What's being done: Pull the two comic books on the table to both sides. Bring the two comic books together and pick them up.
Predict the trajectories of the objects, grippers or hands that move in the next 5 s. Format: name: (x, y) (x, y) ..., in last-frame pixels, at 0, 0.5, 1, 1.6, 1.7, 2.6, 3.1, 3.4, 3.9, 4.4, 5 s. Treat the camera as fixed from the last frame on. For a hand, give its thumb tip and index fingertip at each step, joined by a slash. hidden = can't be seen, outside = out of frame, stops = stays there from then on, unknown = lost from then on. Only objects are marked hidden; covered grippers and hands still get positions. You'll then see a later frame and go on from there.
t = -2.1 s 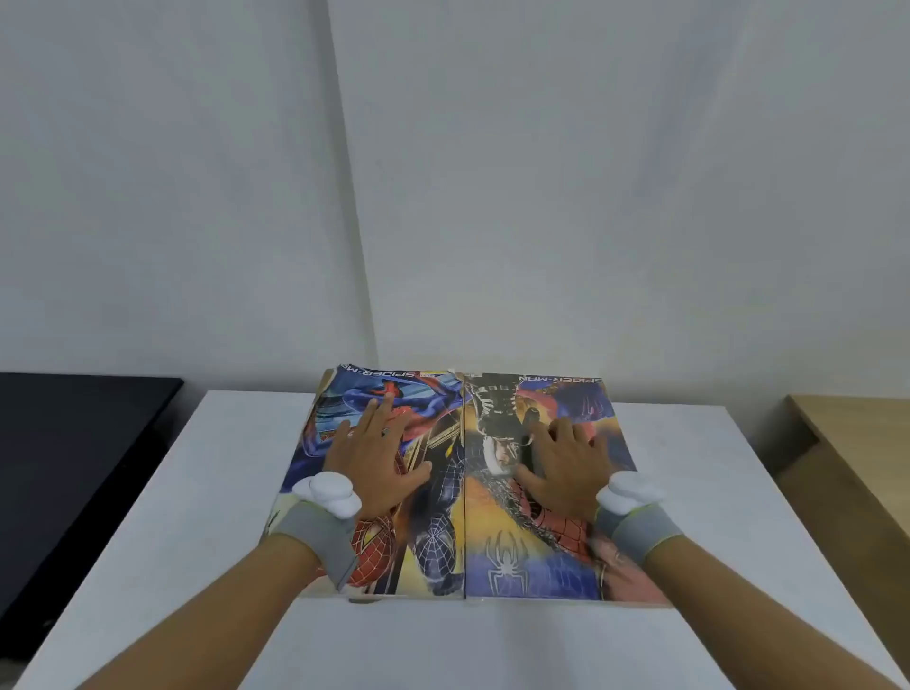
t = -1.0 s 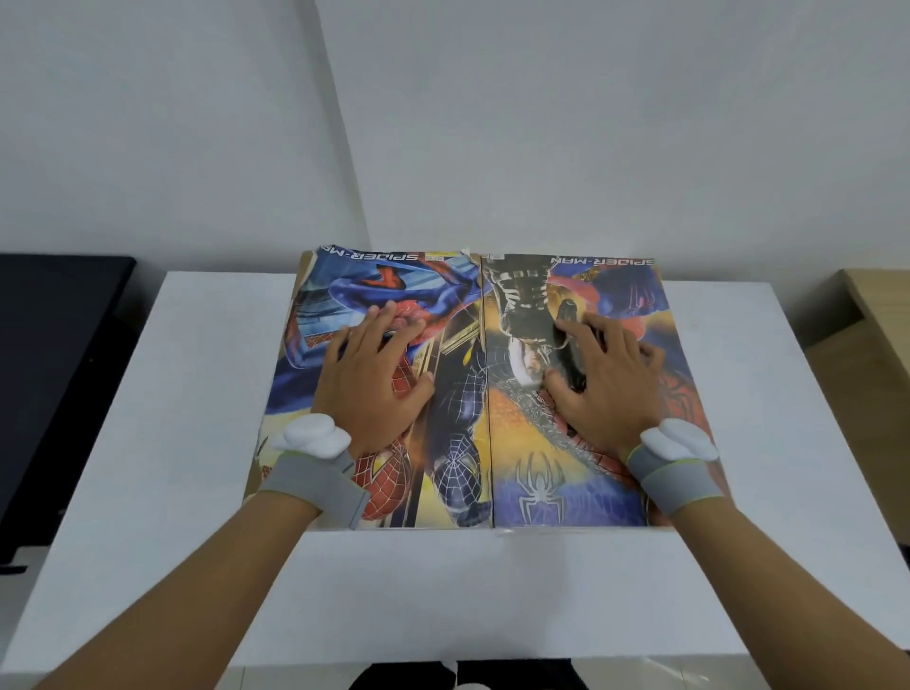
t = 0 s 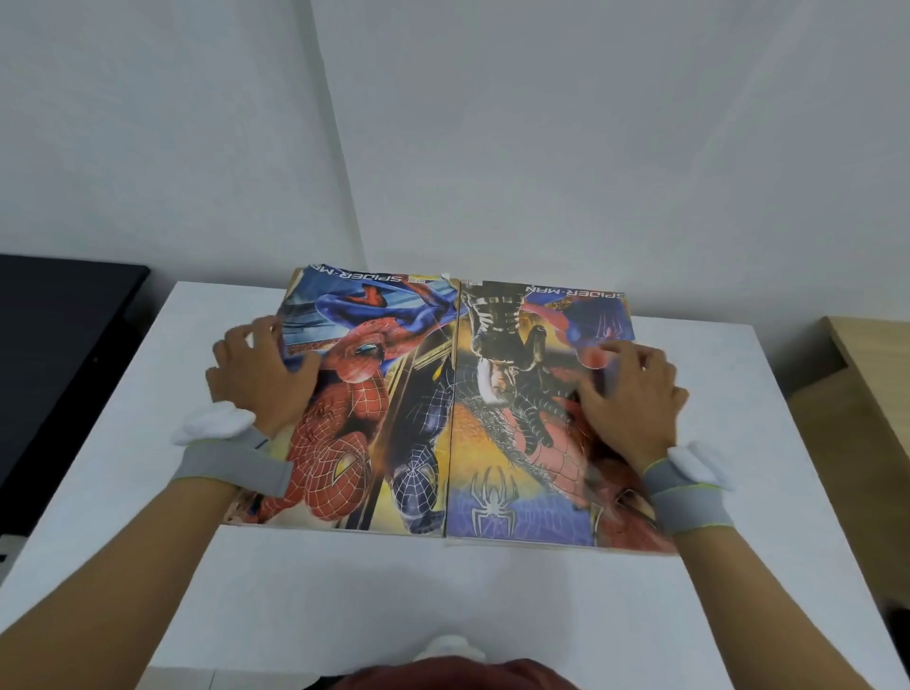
Spider-Man print folding wooden table: (454, 404) (454, 406) (452, 404) (445, 365) (433, 355) (438, 357) (438, 366) (440, 378) (427, 442) (416, 470) (385, 483)
left hand: (306, 353)/(265, 333) (273, 328)/(266, 359) (270, 318)/(264, 350) (207, 255)/(209, 311) (188, 241)/(188, 306) (162, 261)/(174, 320) (182, 294)/(188, 336) (216, 336)/(219, 374) (256, 415)/(268, 450) (263, 460)/(270, 486) (272, 452)/(282, 477)
right hand: (586, 377)/(610, 356) (615, 378)/(630, 374) (616, 372)/(631, 366) (662, 328)/(673, 329) (681, 324)/(690, 329) (683, 331)/(694, 330) (652, 353)/(658, 368) (629, 367)/(629, 397) (568, 417)/(570, 469) (526, 443)/(518, 491) (496, 432)/(491, 436)

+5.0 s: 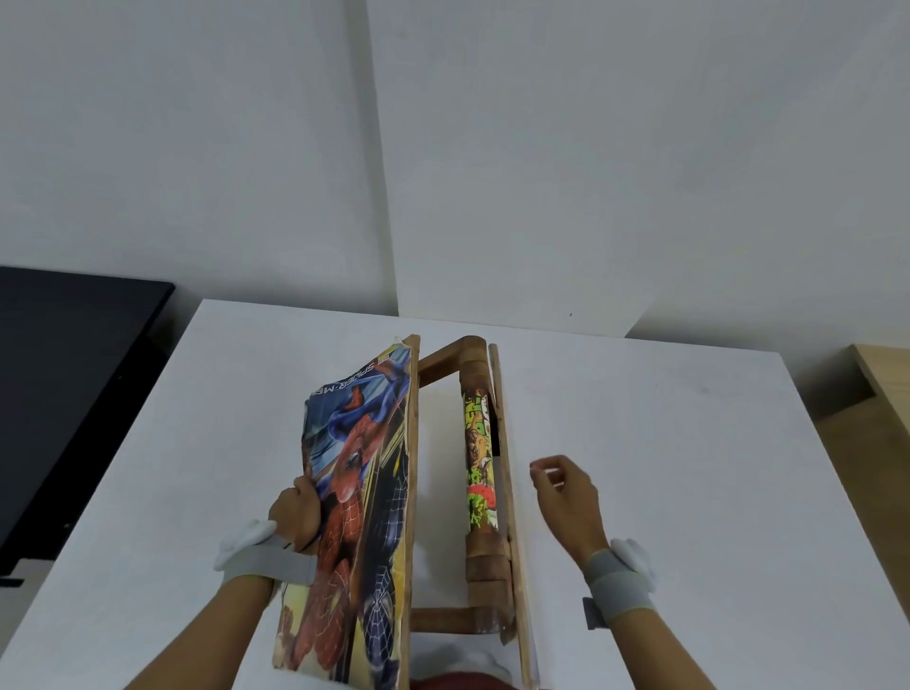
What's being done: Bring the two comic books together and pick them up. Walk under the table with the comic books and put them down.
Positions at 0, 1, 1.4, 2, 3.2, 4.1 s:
Spider-Man print folding wooden table: (419, 515) (414, 514) (416, 509) (435, 485) (498, 495) (494, 564)
left hand: (305, 482)/(316, 508) (315, 495)/(315, 506) (358, 495)/(364, 510) (377, 458)/(379, 465) (495, 438)/(485, 435) (485, 490)/(473, 498)
right hand: (536, 465)/(531, 469) (436, 431)/(454, 437) (416, 424)/(438, 433) (411, 432)/(433, 450) (539, 443)/(557, 459) (533, 504)/(563, 522)

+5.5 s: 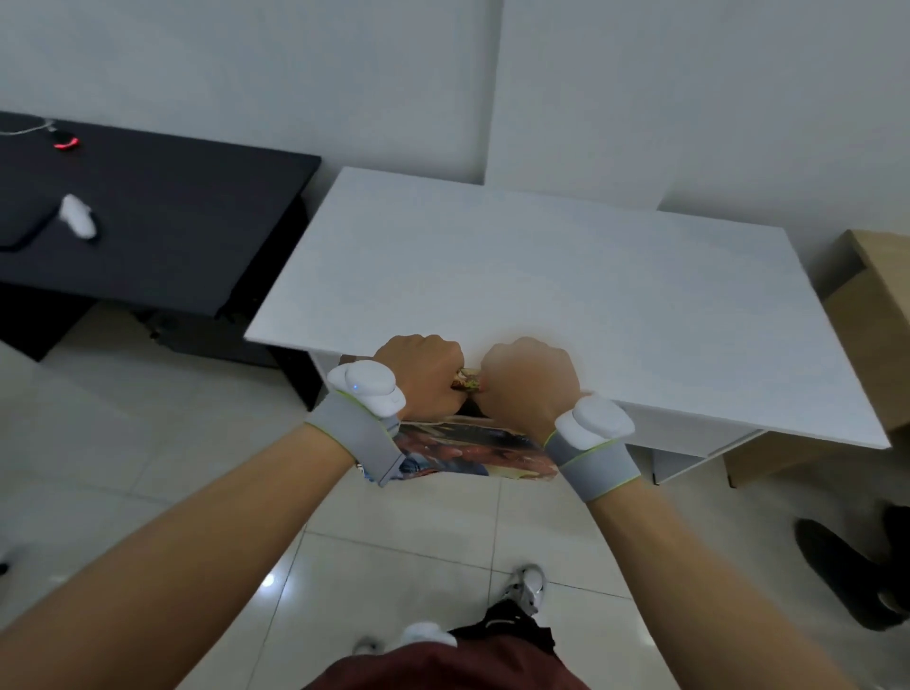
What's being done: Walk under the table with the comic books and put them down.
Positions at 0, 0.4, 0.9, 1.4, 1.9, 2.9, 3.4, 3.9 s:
Spider-Man print folding wooden table: (464, 431) (293, 506) (223, 531) (171, 453) (199, 414) (275, 430) (291, 414) (294, 412)
left hand: (452, 386)/(430, 391) (290, 459)/(268, 454) (213, 491)/(193, 492) (165, 438)/(159, 439) (168, 415)/(181, 409) (256, 429)/(267, 423) unknown
right hand: (484, 381)/(508, 388) (306, 460)/(331, 457) (231, 493)/(259, 487) (192, 439)/(215, 434) (206, 419)/(223, 412) (286, 435)/(291, 429) (299, 407)/(307, 401) (311, 402)/(315, 397)

